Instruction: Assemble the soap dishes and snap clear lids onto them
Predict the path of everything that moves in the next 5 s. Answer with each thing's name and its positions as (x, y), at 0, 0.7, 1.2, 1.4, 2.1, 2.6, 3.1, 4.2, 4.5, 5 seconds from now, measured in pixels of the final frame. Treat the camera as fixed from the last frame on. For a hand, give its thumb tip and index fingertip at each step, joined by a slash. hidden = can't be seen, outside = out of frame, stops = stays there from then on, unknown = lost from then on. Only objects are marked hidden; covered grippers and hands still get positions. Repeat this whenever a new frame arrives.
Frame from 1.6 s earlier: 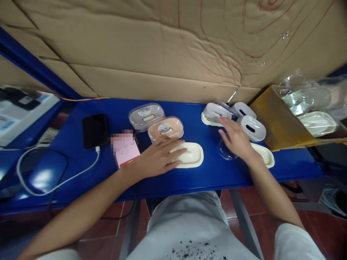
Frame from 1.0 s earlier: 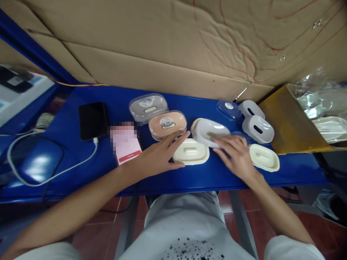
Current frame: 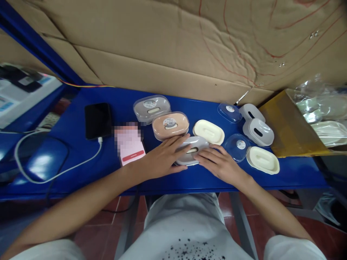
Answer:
gray slotted soap dish insert: (191, 150) (189, 151) (189, 150) (191, 154) (192, 157) (212, 126) (214, 121) (202, 116) stops
gray slotted soap dish insert: (259, 132) (259, 132) (259, 132) (259, 132) (259, 132) (259, 132) (259, 132) (259, 132) (258, 131) (221, 144)
clear lid with sticker: (230, 112) (225, 113) (207, 140) (192, 152) (191, 154) (212, 125) (209, 117) (202, 113) stops
clear lid with sticker: (237, 147) (237, 147) (237, 147) (237, 147) (237, 147) (237, 147) (237, 147) (232, 143) (207, 151) (191, 146)
left hand: (186, 167)/(195, 146) (178, 164)/(190, 142) (180, 164)/(186, 132) (181, 166)/(188, 131) (183, 171)/(194, 140) (183, 164)/(193, 142) (182, 163)/(192, 151) (183, 162)/(192, 153) (185, 171)/(198, 156) (180, 158)/(181, 153)
right hand: (204, 162)/(192, 159) (221, 123)/(225, 110) (212, 158)/(209, 133) (202, 169)/(194, 149) (199, 170)/(190, 151) (216, 139)/(218, 120) (214, 133)/(216, 119) (224, 161)/(224, 146) (251, 138)/(258, 127) (223, 160)/(213, 148)

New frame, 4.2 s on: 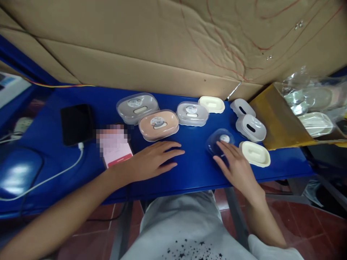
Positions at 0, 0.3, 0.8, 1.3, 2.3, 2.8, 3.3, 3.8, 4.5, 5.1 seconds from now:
gray slotted soap dish insert: (252, 128) (249, 126) (213, 142) (213, 143) (222, 161) (215, 151) (205, 147) (198, 146) (195, 149) (187, 135)
cream soap dish base: (255, 154) (255, 154) (255, 154) (245, 159) (212, 174) hidden hidden hidden hidden hidden
clear lid with sticker: (220, 142) (194, 150) (180, 147) (179, 145) (183, 145) (179, 145) (182, 144) (210, 141) (197, 148) (190, 132)
clear lid with sticker: hidden hidden (249, 132) (249, 132) (249, 132) (249, 132) (249, 132) (249, 132) (249, 132) (223, 143)
left hand: (175, 163)/(184, 153) (178, 172)/(190, 155) (172, 159)/(173, 154) (173, 157)/(180, 152) (181, 160)/(190, 151) (176, 156)/(183, 141) (182, 156)/(183, 138) (184, 160)/(188, 137) (183, 161)/(189, 140) (180, 152)/(185, 147)
right hand: (217, 159)/(216, 144) (242, 134)/(249, 122) (216, 158)/(205, 146) (236, 169)/(236, 157) (221, 180)/(218, 171) (216, 166)/(208, 156) (207, 168)/(208, 149) (215, 154)/(219, 138) (207, 164)/(202, 152) (221, 163)/(217, 150)

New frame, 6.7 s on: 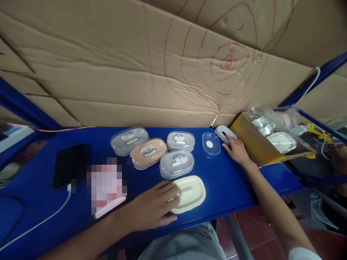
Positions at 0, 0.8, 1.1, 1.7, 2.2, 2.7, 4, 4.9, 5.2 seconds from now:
gray slotted soap dish insert: (226, 134) (187, 193) (184, 190) (185, 188) (185, 189) (185, 191) (189, 193) (215, 147) (226, 147)
clear lid with sticker: (211, 144) (211, 144) (211, 144) (212, 146) (221, 159) (186, 188) (189, 191) (216, 144) (226, 144)
left hand: (176, 220)/(177, 206) (176, 228)/(188, 183) (176, 216)/(183, 177) (171, 211)/(183, 180) (171, 211)/(183, 180) (175, 214)/(179, 170) (178, 212)/(188, 177) (161, 169)/(167, 162) (151, 155)/(147, 142)
right hand: (224, 142)/(225, 135) (194, 210)/(184, 196) (190, 206)/(181, 194) (217, 157)/(216, 157) (223, 166)/(229, 152) (193, 207)/(184, 187) (198, 209)/(189, 188) (216, 156)/(217, 137) (194, 148)/(190, 134)

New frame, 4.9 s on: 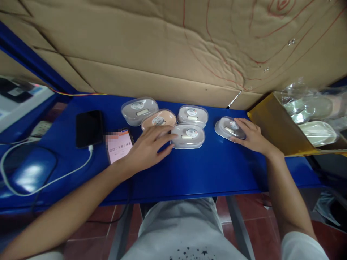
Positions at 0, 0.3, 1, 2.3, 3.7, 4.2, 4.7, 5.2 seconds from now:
gray slotted soap dish insert: (192, 117) (192, 117) (192, 117) (205, 125) (207, 125) (213, 114) (223, 115) (223, 115)
gray slotted soap dish insert: (188, 136) (188, 136) (188, 136) (188, 136) (188, 136) (188, 136) (193, 151) (194, 144)
gray slotted soap dish insert: (230, 129) (243, 130) stops
clear lid with sticker: (192, 113) (192, 113) (213, 113) (213, 112) (213, 112) hidden hidden hidden
clear lid with sticker: (232, 126) (243, 126) stops
clear lid with sticker: (159, 121) (160, 120) (180, 110) (188, 112) stops
peach slotted soap dish insert: (160, 123) (160, 123) (160, 123) (160, 123) (160, 123) (173, 130) (175, 125) (174, 121)
clear lid with sticker: (139, 108) (139, 108) (139, 108) (148, 107) (135, 103) (119, 105) stops
gray slotted soap dish insert: (140, 112) (140, 112) (140, 112) (152, 112) (162, 116) (152, 113) stops
left hand: (171, 143)/(178, 137) (161, 129)/(157, 114) (167, 112)/(168, 103) (152, 118)/(151, 116) (148, 112)/(150, 111) (174, 143)/(177, 134) (171, 129)/(174, 124) (170, 129)/(175, 125)
right hand: (229, 138)/(233, 119) (206, 127)/(204, 111) (218, 121)/(214, 110) (205, 133)/(200, 129) (200, 131)/(199, 125) (211, 120)/(205, 114) (194, 166)/(185, 155) (194, 155)/(189, 152)

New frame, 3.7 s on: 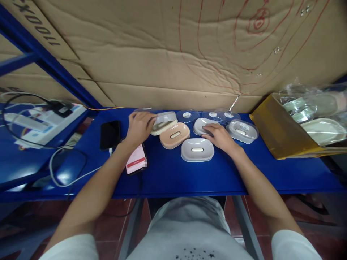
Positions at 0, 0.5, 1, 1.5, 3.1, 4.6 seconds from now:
gray slotted soap dish insert: (206, 127) (210, 117) stops
gray slotted soap dish insert: (197, 149) (197, 149) (195, 151) (195, 145) (202, 115) (201, 119)
clear lid with sticker: (243, 128) (243, 128) (243, 128) (243, 128) (242, 120) (247, 131)
peach slotted soap dish insert: (175, 135) (176, 133) (178, 128) (177, 125) (175, 129) (174, 120)
clear lid with sticker: (144, 111) (130, 112) stops
gray slotted soap dish insert: (164, 120) (153, 115) stops
left hand: (155, 119)/(158, 118) (178, 145)/(181, 137) (174, 132)/(178, 128) (174, 132)/(179, 129) (184, 158)/(185, 155) (168, 129)/(170, 126)
right hand: (202, 134)/(201, 129) (211, 123)/(206, 118) (196, 166)/(187, 156) (195, 155)/(191, 152) (243, 120)/(240, 117) (205, 136)/(198, 129)

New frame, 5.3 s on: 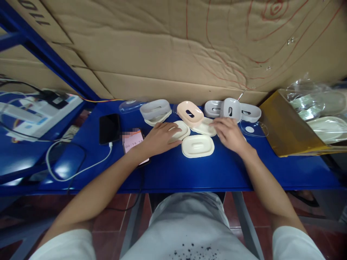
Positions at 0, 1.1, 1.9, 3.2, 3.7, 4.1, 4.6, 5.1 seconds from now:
gray slotted soap dish insert: (231, 110) (231, 110) (231, 110) (239, 130) (237, 133) (230, 140) (232, 138) (230, 135)
cream soap dish base: (198, 146) (182, 144) (187, 150) (192, 159) stops
peach slotted soap dish insert: (190, 113) (199, 115) (201, 129) (188, 134) stops
cream soap dish base: (177, 131) (158, 126) stops
left hand: (180, 141)/(181, 132) (172, 153)/(174, 145) (181, 160)/(187, 148) (182, 142)/(185, 142) stops
right hand: (216, 128)/(208, 124) (207, 126)/(201, 119) (207, 140)/(201, 132) (243, 146)/(240, 139) (237, 147)/(234, 137) (237, 154)/(230, 144) (227, 148)/(227, 130) (228, 146)/(227, 129)

